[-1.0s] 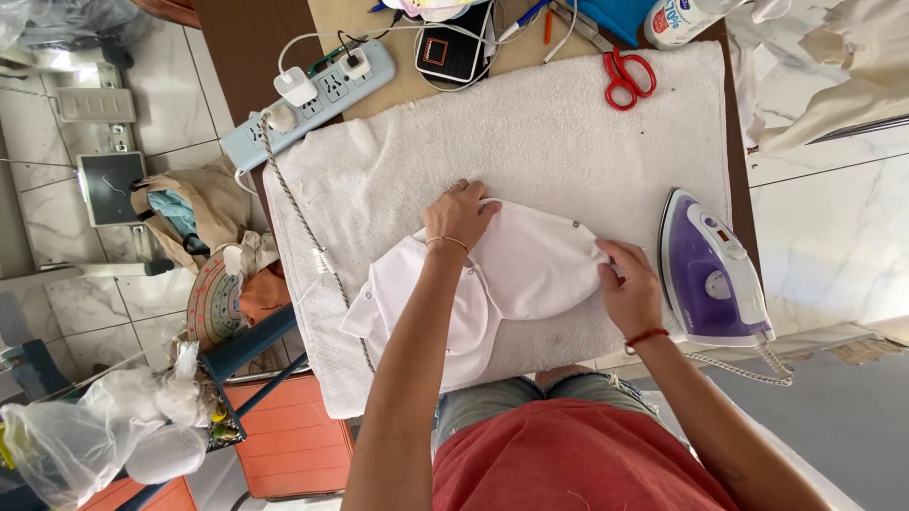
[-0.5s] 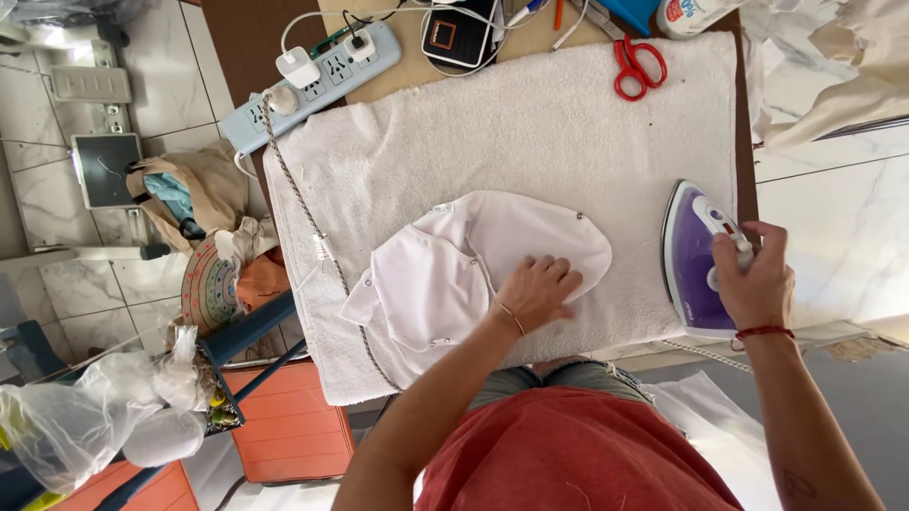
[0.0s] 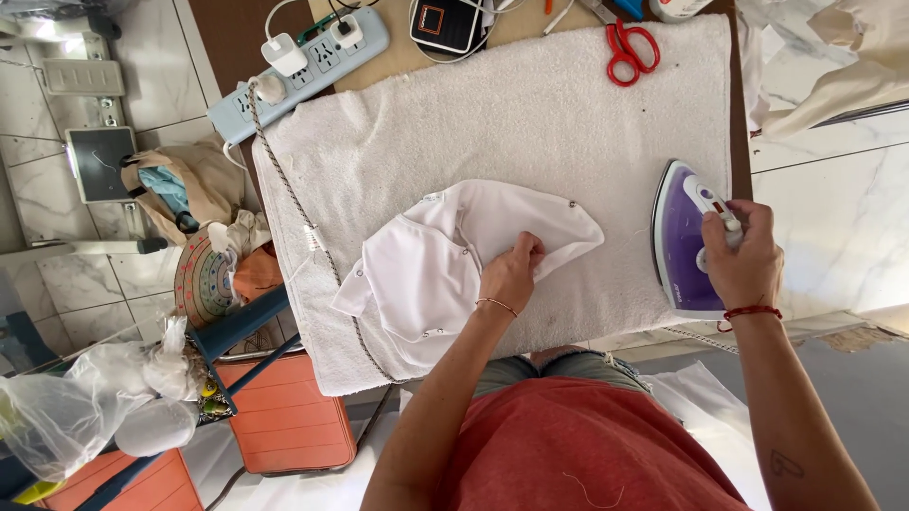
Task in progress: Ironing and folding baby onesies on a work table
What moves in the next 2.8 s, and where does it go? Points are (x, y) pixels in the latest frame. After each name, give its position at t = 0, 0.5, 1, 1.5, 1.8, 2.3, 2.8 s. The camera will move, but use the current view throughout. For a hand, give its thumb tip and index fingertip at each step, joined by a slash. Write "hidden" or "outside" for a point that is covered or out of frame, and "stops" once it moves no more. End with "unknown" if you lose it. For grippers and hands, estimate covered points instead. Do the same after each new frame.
white baby onesie: (462, 260) (465, 259) (463, 262) (483, 264) (481, 263) (464, 265) (441, 270)
purple and white iron: (696, 241) (694, 236) (692, 234) (594, 289) (604, 297) (563, 252) (494, 248)
left hand: (535, 255)/(533, 253) (544, 274)/(543, 263) (566, 311)/(576, 281) (526, 200)/(508, 170) (530, 189)/(518, 183) (472, 191)/(449, 193) (431, 184)/(415, 199)
right hand: (711, 217)/(728, 208) (708, 212)/(726, 204) (708, 209)/(724, 203) (594, 289)/(604, 254) (595, 291)/(608, 265) (548, 244)/(557, 215) (485, 239)/(491, 211)

